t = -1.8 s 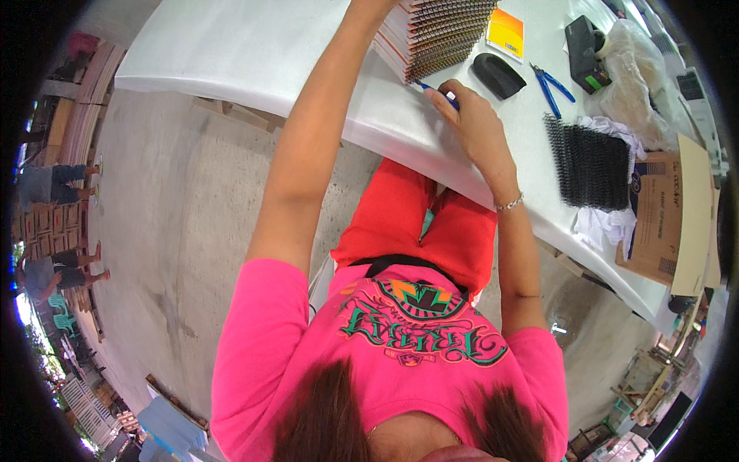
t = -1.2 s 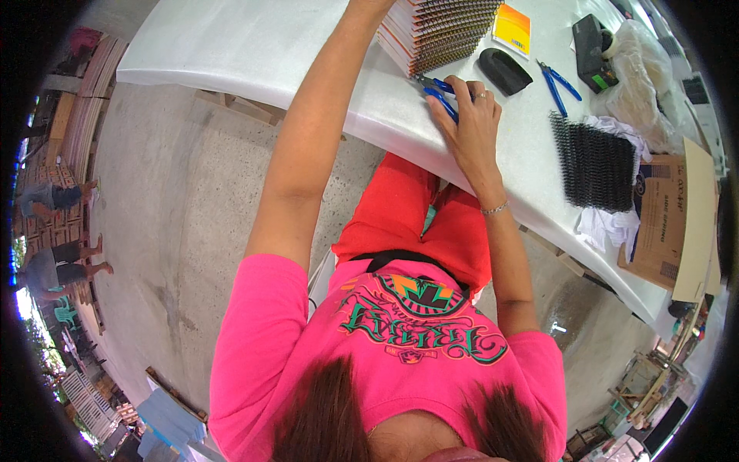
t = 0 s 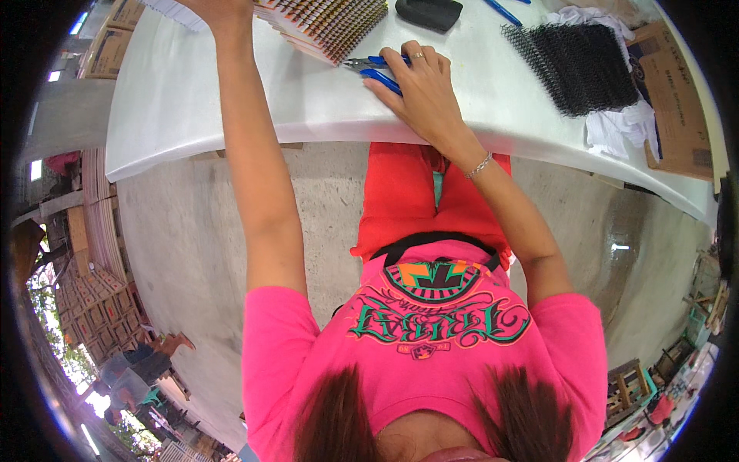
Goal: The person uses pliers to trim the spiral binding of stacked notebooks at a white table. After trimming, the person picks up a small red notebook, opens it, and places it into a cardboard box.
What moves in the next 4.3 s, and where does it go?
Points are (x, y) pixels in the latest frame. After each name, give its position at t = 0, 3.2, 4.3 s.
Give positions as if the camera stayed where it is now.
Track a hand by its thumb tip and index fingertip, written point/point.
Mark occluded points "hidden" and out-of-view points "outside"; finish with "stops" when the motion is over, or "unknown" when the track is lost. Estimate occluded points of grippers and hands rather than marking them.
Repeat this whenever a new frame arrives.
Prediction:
blue-handled cutting pliers: (376, 69) (357, 74) (493, 48)
right hand: (369, 85)/(386, 56) (346, 59)/(365, 50) (457, 39)/(470, 14)

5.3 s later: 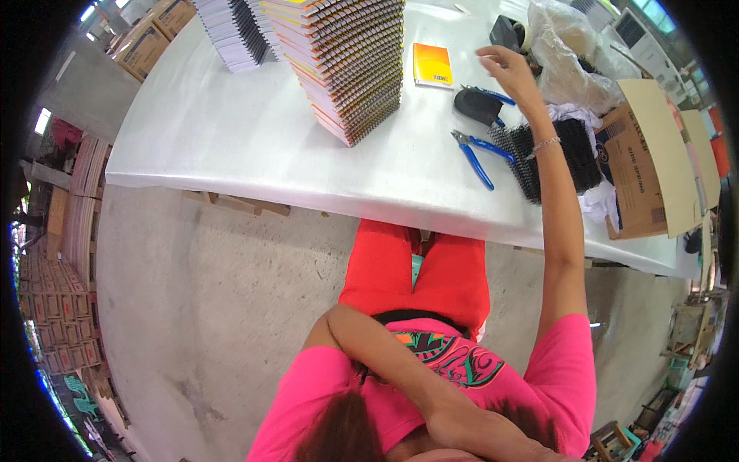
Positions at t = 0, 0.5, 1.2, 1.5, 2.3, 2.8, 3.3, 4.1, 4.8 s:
blue-handled cutting pliers: (477, 151) (477, 151) (477, 151) (477, 151) (477, 151) (477, 151) (477, 151) (469, 146) (475, 134)
stack of orange-yellow spiral notebooks: (344, 60) (343, 59) (348, 54) (355, 54) (363, 53) stops
left hand: outside (465, 368)/(477, 372) (357, 145)/(320, 124) (341, 133)/(323, 114) (325, 90)/(328, 89) (326, 126)/(323, 92) (343, 137)/(329, 99) (341, 129)/(320, 97) (341, 128)/(326, 99)
right hand: (481, 60)/(477, 52) (366, 56)/(362, 50) (383, 53)/(379, 70) (426, 68)/(410, 95) (392, 134)/(391, 127) (367, 144)/(382, 127) (429, 138)/(434, 113) (468, 164)/(481, 132) (500, 128)/(465, 128)

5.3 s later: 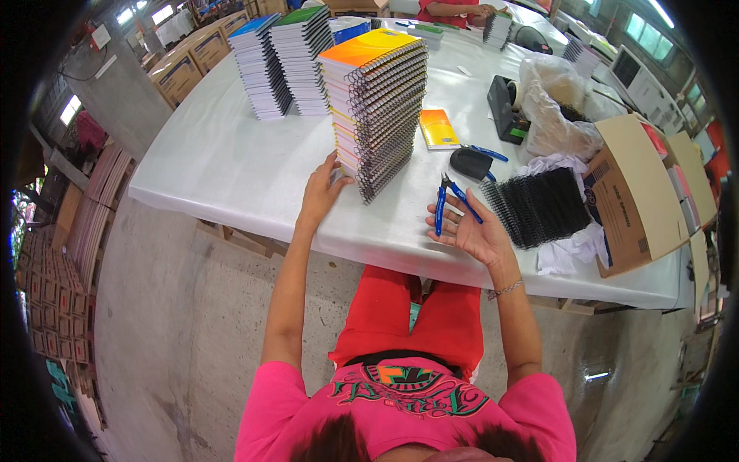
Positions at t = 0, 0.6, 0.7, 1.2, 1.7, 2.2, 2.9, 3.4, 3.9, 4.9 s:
blue-handled cutting pliers: (451, 201) (441, 205) (441, 205) (443, 203) (446, 181) (452, 107) (422, 141) (426, 147) (435, 153) (472, 104)
stack of orange-yellow spiral notebooks: (376, 111) (376, 111) (376, 111) (376, 111) (376, 111) (376, 111) (366, 110) (367, 111) (380, 112) (393, 113)
left hand: (352, 179)/(336, 150) (353, 179)/(338, 152) (353, 179)/(338, 152) (350, 182)/(335, 150) (346, 173)/(329, 149) (331, 109)/(317, 83) (322, 161)/(328, 164) (332, 159)/(334, 159) (343, 157)/(346, 154) (319, 116)/(314, 95)
right hand: (470, 189)/(442, 195) (458, 195)/(432, 202) (457, 195)/(431, 202) (469, 192)/(433, 199) (477, 164)/(432, 177) (443, 115)/(441, 95) (416, 127)/(405, 134) (419, 131)/(410, 139) (433, 138)/(419, 143) (442, 110)/(460, 81)

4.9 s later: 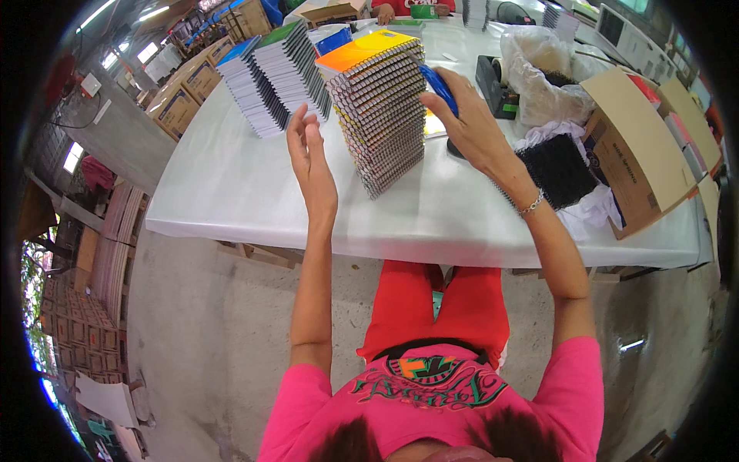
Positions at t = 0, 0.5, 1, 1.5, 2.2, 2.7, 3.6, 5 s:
blue-handled cutting pliers: (436, 85) (403, 82) (406, 79) (404, 74) (396, 80) (390, 80) (398, 86) (394, 90)
left hand: (310, 125)/(303, 106) (339, 89)/(331, 74) (346, 85)/(341, 73) (342, 85)/(343, 77) (343, 83)/(340, 74) (339, 82)/(340, 74) (318, 90)/(325, 77) (343, 88)/(336, 80)
right hand: (422, 98)/(436, 67) (402, 100)/(412, 63) (400, 96)/(415, 66) (396, 91)/(413, 59) (397, 97)/(409, 61) (385, 98)/(399, 63) (393, 100)/(409, 63) (391, 108)/(406, 72)

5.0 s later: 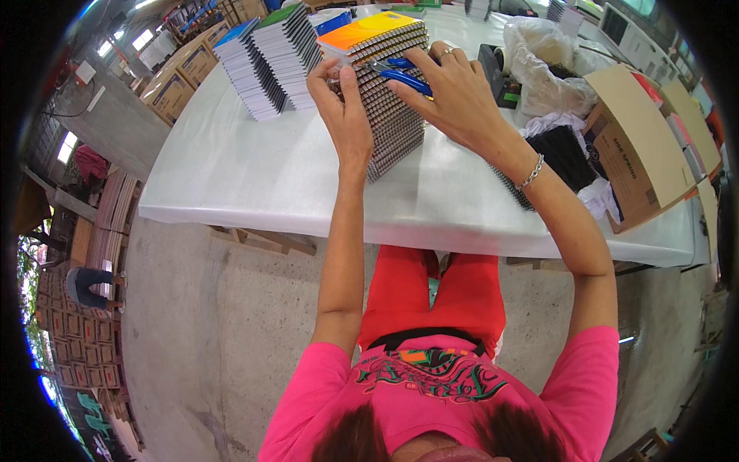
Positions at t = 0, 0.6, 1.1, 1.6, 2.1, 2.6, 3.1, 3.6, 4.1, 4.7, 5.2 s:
blue-handled cutting pliers: (397, 73) (393, 80) (395, 83) (403, 83) (396, 91) (403, 94) (398, 100) (407, 105) (399, 109) (400, 110) (401, 115)
left hand: (345, 69)/(337, 61) (346, 74)/(345, 73) (348, 81)/(343, 75) (334, 81)/(334, 75) (352, 86)/(348, 84) (333, 89)/(338, 84) (355, 95)/(349, 90) (347, 99)/(341, 89) (352, 103)/(353, 97) stops
right hand: (393, 90)/(410, 55) (387, 92)/(408, 79) (392, 100)/(406, 66) (394, 97)/(415, 80) (390, 104)/(404, 74) (399, 107)/(413, 80) (391, 111)/(407, 92) (400, 122)/(411, 86) (393, 121)/(410, 108) (395, 125)/(409, 97) (393, 125)/(411, 117)

